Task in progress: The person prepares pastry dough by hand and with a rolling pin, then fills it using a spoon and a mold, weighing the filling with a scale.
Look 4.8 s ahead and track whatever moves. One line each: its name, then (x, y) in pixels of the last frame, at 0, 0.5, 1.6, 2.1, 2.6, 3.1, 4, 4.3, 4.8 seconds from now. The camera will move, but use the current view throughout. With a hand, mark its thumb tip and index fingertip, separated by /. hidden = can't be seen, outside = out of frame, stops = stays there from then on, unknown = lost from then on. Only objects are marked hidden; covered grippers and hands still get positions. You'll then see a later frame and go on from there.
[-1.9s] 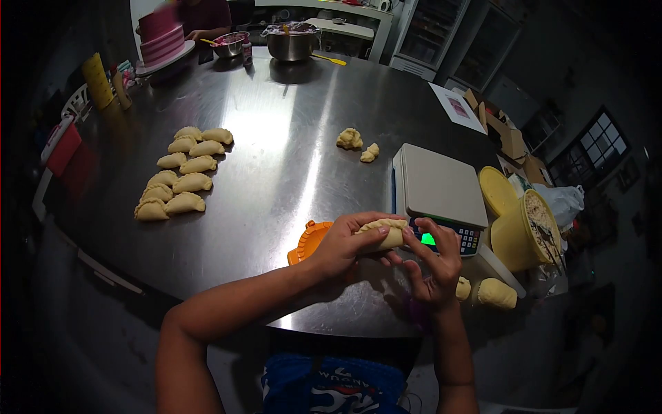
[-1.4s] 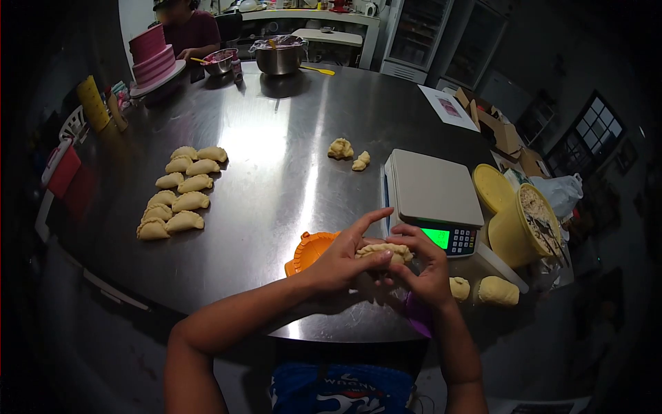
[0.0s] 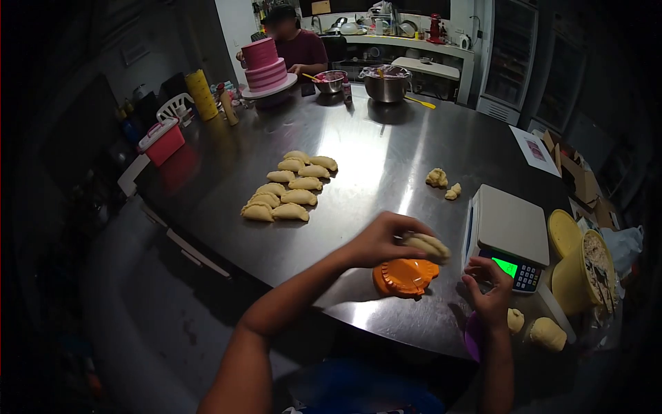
crimped empanada: (426, 246) (282, 232) (284, 225) stops
left hand: (424, 258)/(433, 239) (285, 238)/(284, 224) (280, 220)/(274, 210) (257, 208)/(256, 198) (268, 195)/(253, 188) (264, 199)/(246, 197) (255, 225)/(248, 211) (255, 222)/(253, 209) (249, 226)/(251, 219)
right hand: (464, 278)/(473, 261) (453, 289)/(457, 277) stops

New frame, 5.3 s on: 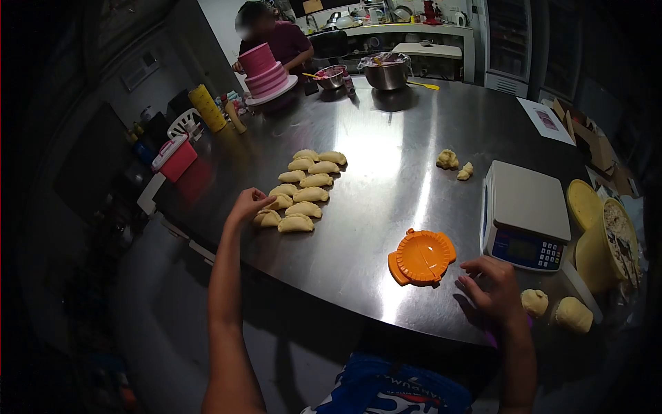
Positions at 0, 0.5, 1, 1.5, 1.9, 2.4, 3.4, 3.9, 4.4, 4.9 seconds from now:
left hand: (276, 200)/(264, 201) (283, 209)/(272, 202) (277, 210)/(276, 205) (268, 224)/(259, 211) (268, 231)/(259, 211) (262, 234)/(260, 221) (316, 250)/(308, 221) (317, 246)/(304, 220) (318, 239)/(307, 215) (430, 241)/(440, 207)
right hand: (463, 279)/(466, 268) (463, 281)/(465, 269) (461, 281)/(464, 270) (463, 282)/(466, 272) (463, 283)/(466, 273) (462, 283)/(464, 274) (464, 283)/(466, 273) (464, 284)/(466, 273) (464, 284)/(466, 273) (484, 257)/(486, 246)

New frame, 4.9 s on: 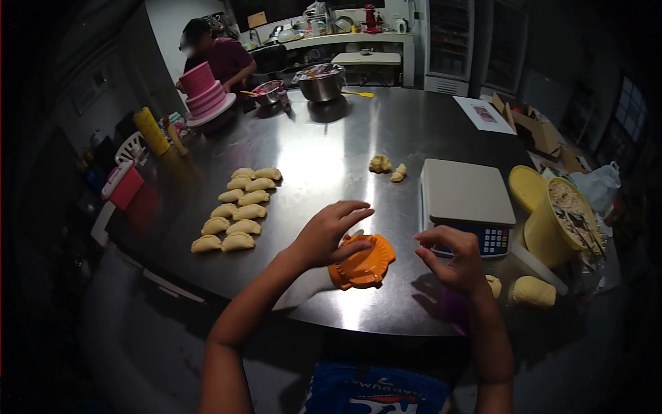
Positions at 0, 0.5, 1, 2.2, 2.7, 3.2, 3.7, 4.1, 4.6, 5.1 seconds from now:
orange empanada mold: (362, 263) (374, 263) (411, 216) (465, 187) stops
purple dough scraper: (456, 308) (456, 308) (479, 297) (466, 323) (502, 317) (504, 304) (476, 302) (458, 288) (487, 288) (499, 282)
small dough ball: (492, 287) (492, 287) (492, 287) (503, 292) (509, 209) (485, 186) stops
left hand: (365, 244)/(371, 210) (366, 296)/(383, 235) (416, 246)/(425, 188) (490, 298)/(501, 283) (494, 226)/(506, 204) (480, 184)/(482, 162) (448, 300)/(451, 283) (456, 289)/(454, 291) (485, 260)/(462, 278) (470, 175)/(463, 172)
right hand: (419, 252)/(420, 241) (508, 297)/(518, 285) (471, 297)/(493, 271) (450, 350)/(458, 326) (493, 325)/(498, 318) (497, 306)/(509, 293) (474, 303)/(485, 290) (441, 317)/(458, 276) (471, 298)/(481, 273) (489, 291)/(490, 282)

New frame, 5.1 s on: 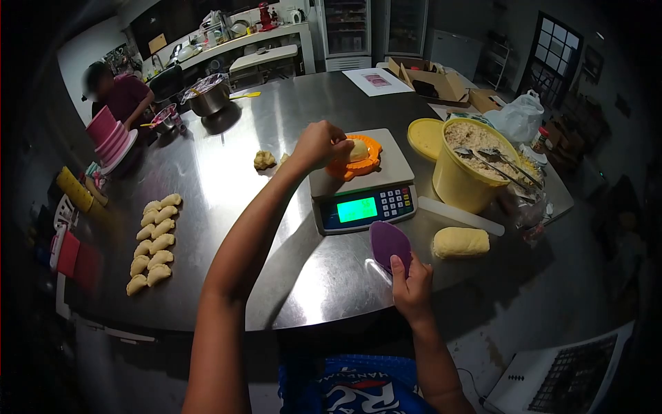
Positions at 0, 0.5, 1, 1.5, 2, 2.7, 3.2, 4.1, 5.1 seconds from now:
purple dough scraper: (391, 247) (391, 248) (389, 248) (393, 249) (413, 242) (403, 254) (355, 250) (404, 232) (396, 261)
small dough ball: (357, 150) (357, 150) (357, 150) (336, 148) (341, 135) (342, 272) (340, 271) (341, 271) (353, 144)
tiny dough offcut: hidden hidden hidden hidden hidden hidden hidden (349, 262) (360, 288)
left hand: (348, 143)/(342, 142) (331, 124)/(330, 127) (273, 161)/(275, 152) (338, 149)/(330, 140) (355, 146)/(344, 130) (348, 291)/(348, 264) (343, 289)/(341, 263) (343, 288)/(337, 268) (354, 153)/(346, 135)
right hand: (394, 257)/(394, 247) (394, 257)/(393, 250) (393, 257)/(390, 252) (396, 257)/(393, 253) (415, 247)/(412, 241) (402, 248)/(392, 227) (360, 239)/(371, 235) (402, 226)/(408, 215) (358, 293)/(364, 285)

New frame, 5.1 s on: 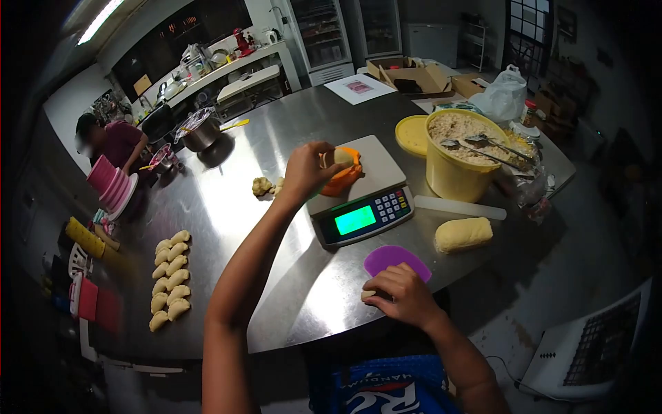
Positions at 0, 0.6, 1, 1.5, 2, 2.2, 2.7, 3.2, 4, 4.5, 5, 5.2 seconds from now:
purple dough scraper: (397, 265) (397, 265) (391, 291) (406, 259) (351, 276) (342, 261) (394, 257) (385, 264) stops
tiny dough offcut: (367, 295) (351, 286) (265, 185) (361, 289) (362, 293) (358, 291) (349, 273) (355, 271) (312, 225) (315, 243) stops
left hand: (342, 166)/(331, 150) (350, 287)/(348, 274) (267, 186)/(264, 181) (360, 293)/(354, 288) (350, 295)/(347, 295) (346, 294)/(342, 294) (338, 275)/(340, 270) (347, 271)/(353, 269) (303, 238)/(308, 237) (287, 207)/(288, 205) (315, 225)/(303, 222) (317, 250)/(310, 243)
right hand: (366, 301)/(370, 292) (361, 301)/(362, 278) (387, 321)/(382, 290) (415, 263)/(415, 247) (360, 287)/(359, 267) (353, 269)/(353, 249) (398, 256)/(401, 240) (357, 281)/(360, 267) (355, 148)/(354, 142) (332, 185)/(335, 180) (361, 156)/(363, 157) (359, 158)/(361, 158)

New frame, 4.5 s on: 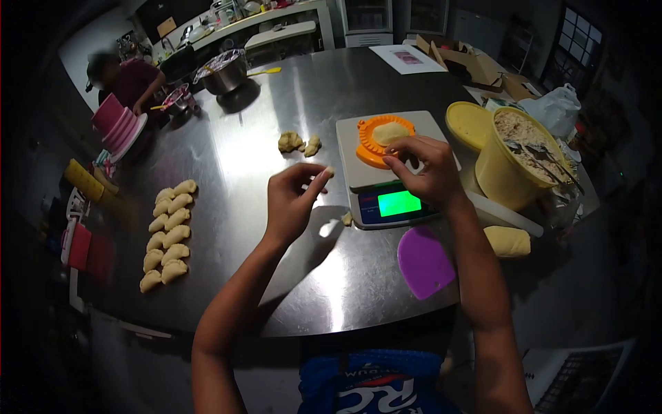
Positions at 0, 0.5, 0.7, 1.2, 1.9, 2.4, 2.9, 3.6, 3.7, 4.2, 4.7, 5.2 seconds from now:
small dough ball: (390, 132) (390, 132) (390, 132) (390, 132) (386, 135) (387, 136) (400, 126) (418, 112) (416, 119) (383, 169) (321, 248) hidden
tiny dough offcut: (346, 219) (346, 219) (346, 221) (289, 163) (309, 154) hidden hidden hidden hidden hidden hidden hidden
left hand: (329, 174)/(328, 171) (354, 199)/(340, 194) (351, 229)/(344, 218) (293, 167)/(294, 163) (311, 158)/(306, 150) (300, 155)/(299, 141) (294, 181)/(290, 156) (294, 181)/(290, 157) (294, 181)/(291, 158) (292, 180)/(289, 160) (274, 167)/(268, 153) (253, 160)/(244, 152)
right hand: (390, 159)/(394, 154) (427, 133)/(429, 134) (425, 135)/(426, 136) (419, 138)/(421, 135) (380, 161)/(381, 141) (381, 153)/(384, 126) (358, 146)/(361, 129) (399, 84)/(405, 109) (412, 85)/(405, 110) (379, 133)/(353, 153) (301, 256)/(286, 244) (263, 242)/(276, 205)

